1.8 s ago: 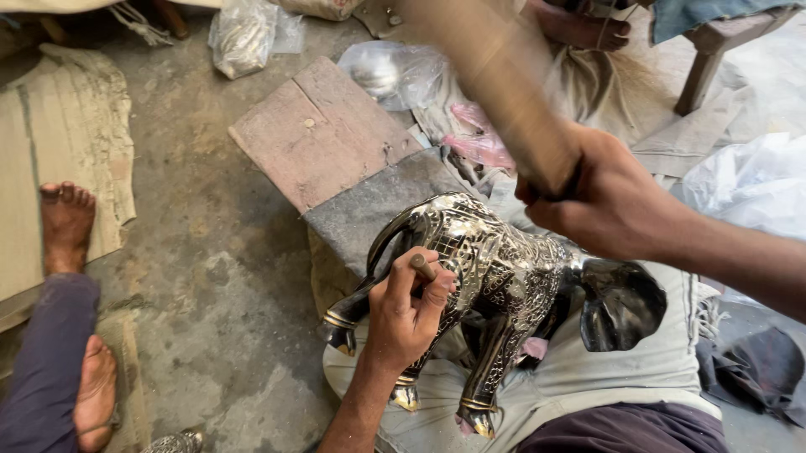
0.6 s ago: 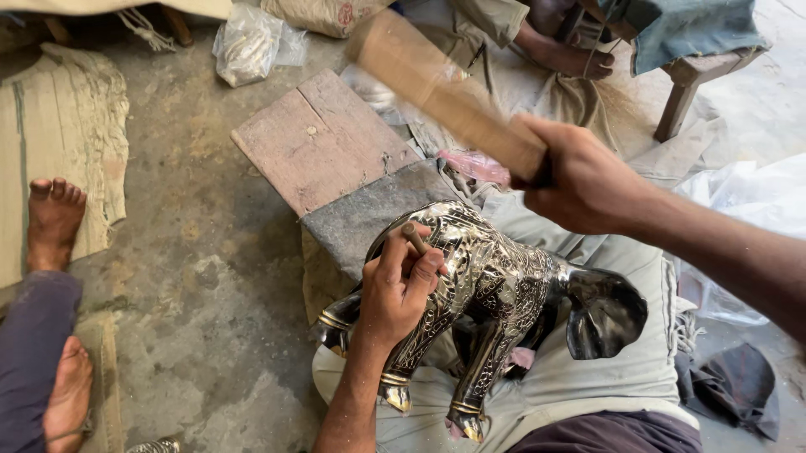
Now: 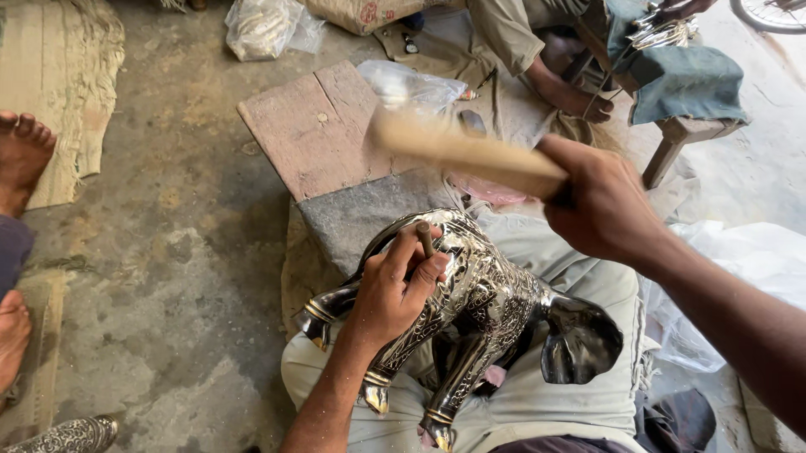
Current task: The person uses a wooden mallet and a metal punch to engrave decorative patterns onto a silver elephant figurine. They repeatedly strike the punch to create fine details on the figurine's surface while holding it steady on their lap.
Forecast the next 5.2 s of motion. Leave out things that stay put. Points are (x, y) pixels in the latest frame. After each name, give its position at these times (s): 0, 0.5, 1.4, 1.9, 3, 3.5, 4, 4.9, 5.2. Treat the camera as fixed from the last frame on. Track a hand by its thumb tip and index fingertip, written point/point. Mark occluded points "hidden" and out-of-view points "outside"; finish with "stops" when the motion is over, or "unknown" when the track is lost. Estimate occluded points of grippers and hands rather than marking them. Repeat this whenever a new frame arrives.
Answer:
flat wooden mallet stick: (506, 165) (504, 173) (625, 297) (615, 295) (495, 301) (486, 295) (464, 310) (466, 362) (466, 336)
small metal engraving punch: (427, 242) (430, 241) (327, 419) (386, 344) hidden hidden hidden hidden hidden
left hand: (443, 254)/(439, 235) (445, 256)/(442, 230) (343, 409)/(323, 398) (413, 333)/(389, 332) (407, 326)/(396, 332) (408, 318)/(400, 332) (408, 327)/(405, 334) (427, 319)/(412, 315) (432, 327)/(419, 320)
right hand: (559, 194)/(548, 174) (563, 208)/(542, 193) (609, 324)/(622, 323) (597, 324)/(610, 316) (512, 279)/(497, 266) (504, 265)/(489, 248) (495, 266)/(499, 263) (499, 289)/(516, 283) (515, 284)/(525, 277)

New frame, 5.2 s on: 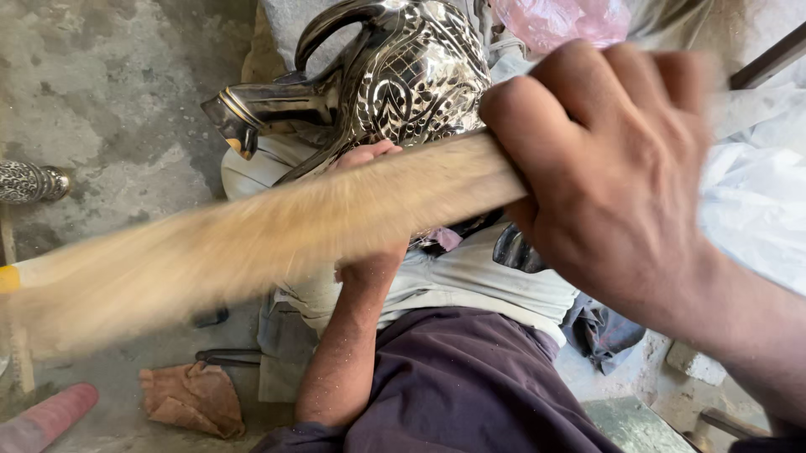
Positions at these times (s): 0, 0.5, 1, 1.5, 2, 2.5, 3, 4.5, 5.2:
flat wooden mallet stick: (416, 189) (575, 82) (544, 144) (616, 116) (651, 110) (588, 80) (576, 115) (603, 62) (565, 44)
small metal engraving punch: hidden (384, 134) (332, 140) (486, 107) (488, 114) (487, 109) (441, 81) (443, 135) (437, 134)
left hand: (396, 172)/(382, 159) (413, 136)/(393, 119) (382, 150)/(347, 128) (502, 132)/(502, 81) (502, 135)/(502, 95) (495, 136)/(502, 97) (474, 102)/(455, 78) (462, 146)/(452, 121) (458, 146)/(450, 121)
right hand: (505, 141)/(521, 133) (575, 170)/(620, 128) (580, 188)/(619, 167) (590, 229)/(641, 172) (601, 217)/(674, 143) (615, 183)/(687, 104) (605, 201)/(636, 155) (584, 160)/(612, 128) (600, 158)/(619, 119)

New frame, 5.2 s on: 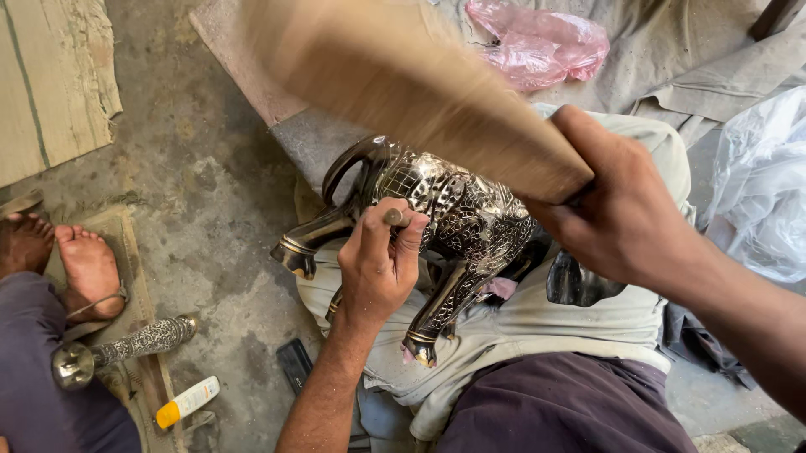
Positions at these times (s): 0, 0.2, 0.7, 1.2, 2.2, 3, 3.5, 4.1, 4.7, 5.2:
flat wooden mallet stick: (472, 120) (471, 153) (460, 158) (478, 189) (486, 192) (704, 196) (678, 191) (668, 190) (684, 162) (667, 157)
small metal engraving punch: (398, 218) (400, 219) (401, 223) hidden hidden (294, 377) (309, 368) (324, 344) (350, 337) (379, 295)
left hand: (419, 220)/(405, 205) (420, 221)/(408, 204) (423, 227)/(414, 209) (424, 230)/(411, 209) (425, 234)/(417, 213) (293, 366)/(276, 364) (319, 361)/(296, 355) (345, 341)/(323, 330) (366, 329)/(351, 320) (399, 291)/(364, 277)
right hand: (545, 195)/(541, 162) (558, 180)/(550, 154) (518, 188)/(527, 159) (551, 192)/(531, 154) (530, 169)/(531, 156) (654, 237)/(661, 247) (641, 236)/(640, 241) (632, 243)/(638, 242) (649, 214)/(664, 214) (645, 217)/(657, 210)

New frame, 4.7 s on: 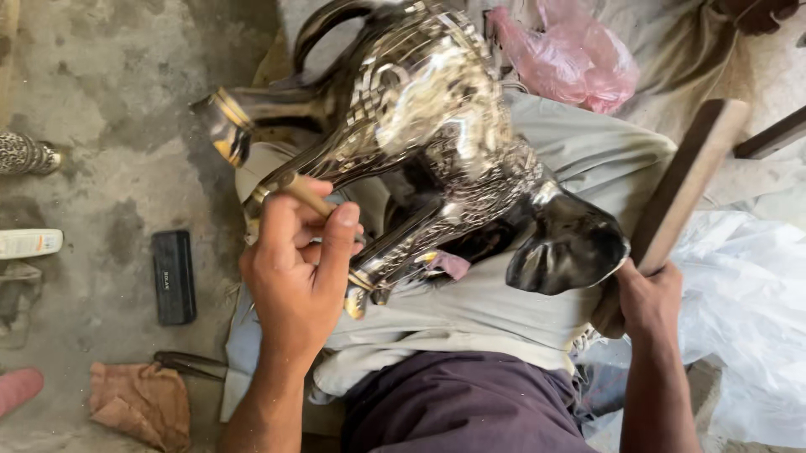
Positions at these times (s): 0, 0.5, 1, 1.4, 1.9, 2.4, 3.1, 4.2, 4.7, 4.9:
flat wooden mallet stick: (671, 211) (674, 194) (692, 87) (611, 24) (791, 24) (800, 2) (804, 15) (769, 28) (628, 97) (632, 95)
small metal engraving punch: (322, 206) (392, 165) (421, 115) (407, 118) (398, 117) (401, 114) (401, 131) (398, 147) (397, 156) (397, 160)
left hand: (351, 203)/(332, 188) (417, 173)/(387, 132) (447, 130)/(429, 98) (436, 123)/(416, 104) (428, 124)/(407, 107) (423, 133)/(405, 108) (428, 139)/(410, 118) (424, 148)/(406, 127) (418, 145)/(400, 123) (420, 149)/(400, 131)
right hand: (622, 247)/(629, 255) (632, 240)/(639, 242) (645, 148)/(707, 118) (655, 73)/(659, 69) (663, 75)/(687, 54) (648, 66)/(674, 58) (671, 76)/(683, 41) (647, 87)/(662, 64) (652, 97)/(660, 65) (671, 90)/(671, 51)

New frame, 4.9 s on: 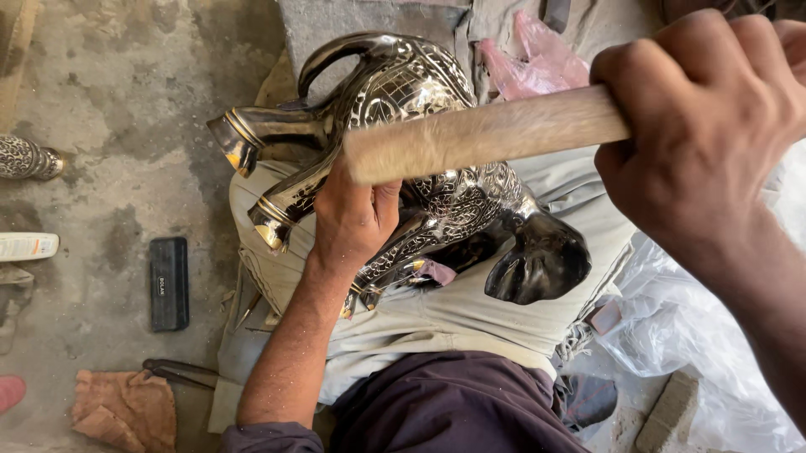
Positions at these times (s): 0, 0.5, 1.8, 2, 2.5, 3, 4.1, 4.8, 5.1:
flat wooden mallet stick: (579, 118) (579, 66) (585, 117) (585, 66) (556, 151) (581, 144) (597, 182) (621, 235) (620, 237)
small metal engraving punch: (381, 170) (380, 178) (381, 192) (381, 194) hidden hidden (231, 260) (174, 271) (268, 246)
left hand: (402, 162)/(384, 144) (403, 169)/(385, 153) (409, 180)/(395, 169) (407, 181)/(384, 178) (396, 190)/(391, 172) (400, 186)/(392, 173) (269, 236)/(221, 238) (193, 266)/(167, 262) (303, 243)/(261, 223)
right hand: (611, 115)/(606, 84) (605, 100)/(637, 93) (632, 98)/(641, 88) (639, 104)/(655, 96) (592, 107)/(627, 102) (614, 122)/(625, 125) (603, 216)/(623, 198) (595, 245)/(603, 238) (595, 247)/(603, 240)

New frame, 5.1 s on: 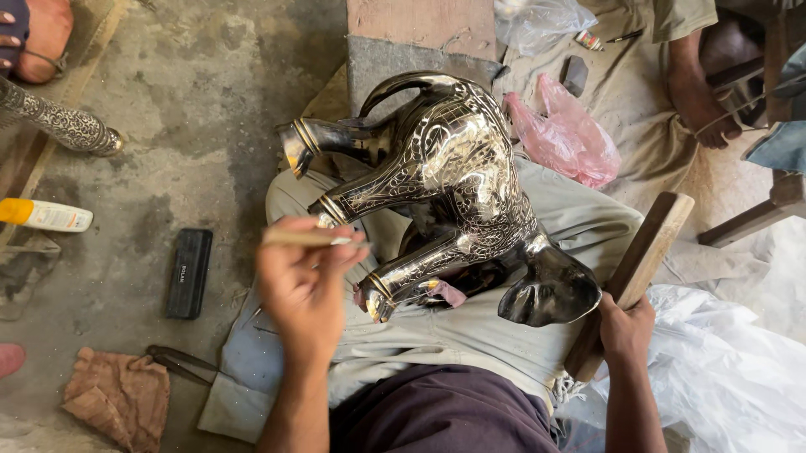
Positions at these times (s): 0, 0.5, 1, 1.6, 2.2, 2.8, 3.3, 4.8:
flat wooden mallet stick: (628, 284) (714, 225) (598, 211) (632, 143) (609, 188) (596, 200) (614, 200) (521, 171)
small metal engraving punch: (315, 239) (425, 202) (422, 204) (420, 207) hidden hidden hidden (407, 202)
left hand: (345, 241)/(311, 218) (444, 193)/(427, 182) (428, 207)/(425, 192) (430, 207)/(422, 196) (426, 205)/(417, 198) (429, 215)/(426, 198) (421, 210)/(416, 193) (429, 196)/(411, 190)
right hand: (604, 291)/(612, 286) (626, 274)/(677, 257) (618, 181)/(619, 164) (613, 174)/(636, 146) (628, 161)/(639, 153) (593, 178)/(632, 161) (602, 163)/(634, 159) (582, 227)/(593, 164)

